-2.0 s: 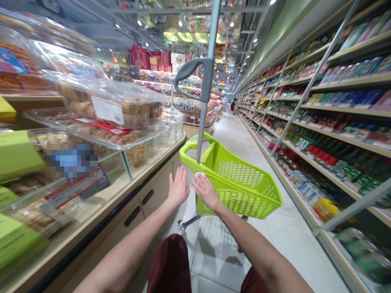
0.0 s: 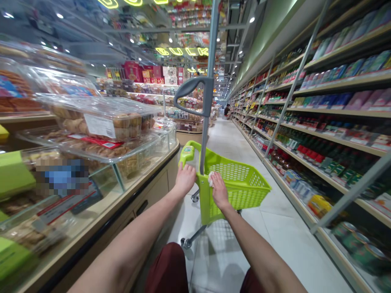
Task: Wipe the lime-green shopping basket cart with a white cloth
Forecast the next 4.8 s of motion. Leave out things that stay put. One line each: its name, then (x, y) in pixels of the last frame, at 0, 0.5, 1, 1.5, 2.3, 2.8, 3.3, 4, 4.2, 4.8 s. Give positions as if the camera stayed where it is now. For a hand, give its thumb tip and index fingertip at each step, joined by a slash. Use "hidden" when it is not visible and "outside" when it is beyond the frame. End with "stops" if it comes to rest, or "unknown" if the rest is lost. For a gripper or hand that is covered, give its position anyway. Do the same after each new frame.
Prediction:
lime-green shopping basket cart: (226, 184) (226, 177) (217, 171) (213, 171) (217, 175) (225, 176) stops
white cloth: (211, 178) (220, 179) (218, 176) (218, 177) (239, 178) (251, 176) (242, 173) (225, 171) (235, 176) (220, 174)
left hand: (196, 177)/(195, 174) (211, 184)/(212, 172) (213, 186)/(211, 169) (213, 185)/(210, 168) (208, 181)/(206, 165) (215, 187)/(217, 170) (213, 187)/(213, 171) (220, 182)/(223, 162) (233, 181)/(239, 164) (214, 179)/(220, 168)
right hand: (215, 185)/(210, 175) (224, 184)/(221, 173) (222, 181)/(215, 171) (222, 181)/(215, 173) (241, 183)/(236, 174) (250, 181)/(246, 172) (243, 177)/(238, 168) (227, 178)/(226, 159) (232, 182)/(236, 160) (236, 179)/(239, 166)

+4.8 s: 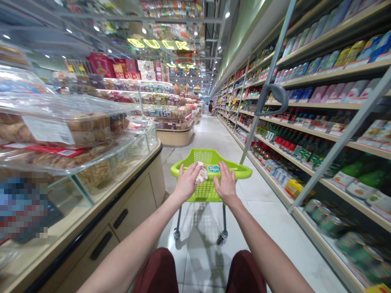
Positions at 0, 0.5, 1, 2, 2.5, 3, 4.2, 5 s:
white cloth: (200, 173) (192, 174) (197, 173) (201, 169) (222, 171) (212, 164) (219, 171) (223, 170)
left hand: (195, 178)/(201, 166) (186, 179)/(190, 166) (198, 177)/(198, 166) (195, 174)/(200, 163) (214, 175)/(218, 165) (214, 169)/(213, 156) (205, 176)/(203, 166) (200, 182)/(197, 176)
right hand: (217, 175)/(219, 162) (218, 178)/(220, 165) (222, 176)/(225, 164) (223, 178)/(228, 165) (222, 180)/(226, 166) (210, 174)/(211, 158) (222, 180)/(217, 166) (227, 177)/(221, 166)

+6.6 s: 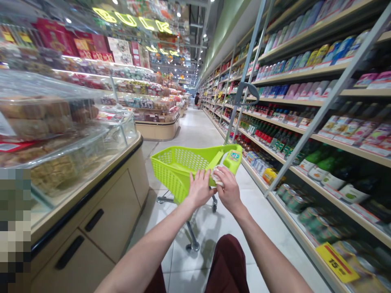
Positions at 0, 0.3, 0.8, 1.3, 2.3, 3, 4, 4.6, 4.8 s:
lime-green shopping basket cart: (191, 173) (193, 176) (194, 178) (196, 179) (195, 178) (196, 178) (195, 179) (196, 183) (196, 183)
white cloth: (218, 176) (225, 177) (231, 173) (220, 176) (203, 179) (161, 177) (168, 177) (185, 198) (184, 200)
left hand: (215, 187)/(208, 170) (206, 185)/(199, 172) (205, 189)/(201, 176) (197, 195)/(196, 179) (204, 192)/(204, 176) (164, 181)/(166, 174) (166, 183)/(168, 174) (188, 206)/(185, 186) (184, 204)/(182, 192)
right hand: (222, 183)/(215, 171) (227, 184)/(221, 171) (228, 183)/(222, 173) (220, 183)/(215, 174) (208, 185)/(207, 169) (211, 186)/(207, 173) (214, 194)/(209, 182) (186, 198)/(182, 191) (191, 197)/(190, 191)

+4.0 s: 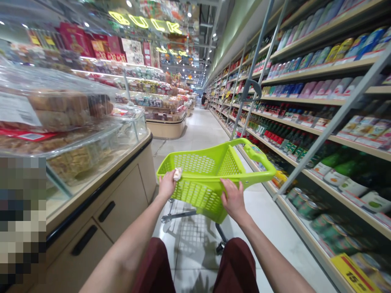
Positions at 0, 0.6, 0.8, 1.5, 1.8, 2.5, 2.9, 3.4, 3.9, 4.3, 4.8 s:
white cloth: (177, 174) (197, 195) (195, 197) (215, 202) (201, 209) (253, 179) (235, 201) (227, 197) (217, 199) (203, 182) (189, 179)
left hand: (176, 180)/(177, 171) (199, 204)/(196, 183) (195, 201)/(193, 189) (191, 209)/(189, 203) (207, 206)/(205, 198) (219, 208)/(214, 197) (218, 221)/(217, 201) (212, 218)/(214, 199) (203, 217)/(205, 198) (192, 211)/(193, 193) (183, 209)/(183, 192)
right hand: (225, 193)/(220, 180) (197, 195)/(193, 188) (202, 194)/(201, 189) (217, 195)/(217, 192) (206, 203)/(210, 190) (253, 187)/(249, 175) (241, 204)/(233, 197) (232, 203)/(226, 195) (221, 203)/(215, 196) (208, 190)/(201, 183) (194, 189)/(188, 182)

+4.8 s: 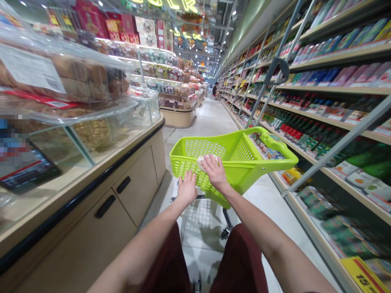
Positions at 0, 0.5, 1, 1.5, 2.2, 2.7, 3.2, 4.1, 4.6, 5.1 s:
white cloth: (203, 162) (189, 165) (178, 168) (180, 176) (196, 167) (209, 170) (223, 175) (249, 177) (273, 165) (290, 157)
left hand: (195, 190)/(195, 174) (183, 188)/(183, 173) (173, 186)/(173, 172) (168, 189)/(167, 174) (188, 187)/(189, 171) (197, 189)/(199, 173) (211, 191)/(213, 174) (239, 194)/(244, 176) (243, 194)/(248, 176) (233, 188)/(236, 170)
right hand: (207, 172)/(201, 164) (193, 174)/(188, 168) (181, 175)/(176, 170) (178, 181)/(176, 177) (199, 176)/(194, 170) (212, 178)/(207, 171) (226, 182)/(221, 175) (255, 185)/(248, 176) (278, 175)/(273, 164) (292, 165)/(290, 153)

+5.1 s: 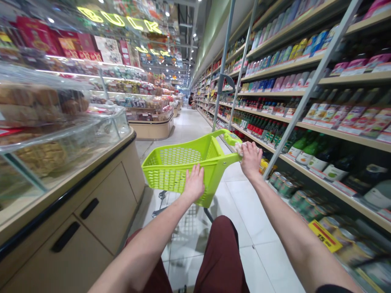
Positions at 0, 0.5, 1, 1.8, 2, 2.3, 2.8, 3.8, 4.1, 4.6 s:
lime-green shopping basket cart: (188, 167) (189, 166) (189, 163) (193, 161) (193, 162) (193, 161) (193, 161) (194, 161) stops
white cloth: (240, 149) (225, 149) (219, 153) (185, 164) (195, 159) (179, 165) (182, 165) (188, 163) (170, 168) (167, 170)
left hand: (201, 184)/(202, 168) (187, 179)/(187, 164) (178, 178)/(180, 165) (169, 184)/(168, 169) (165, 185)/(164, 171) (164, 185)/(163, 171) unknown
right hand: (243, 155)/(240, 146) (227, 155)/(223, 148) (222, 157)/(217, 151) (191, 168)/(185, 164) (197, 164)/(193, 159) (182, 171)/(178, 166) (186, 170)/(181, 165) (192, 168)/(187, 163) (175, 174)/(169, 168) (168, 176)/(163, 171)

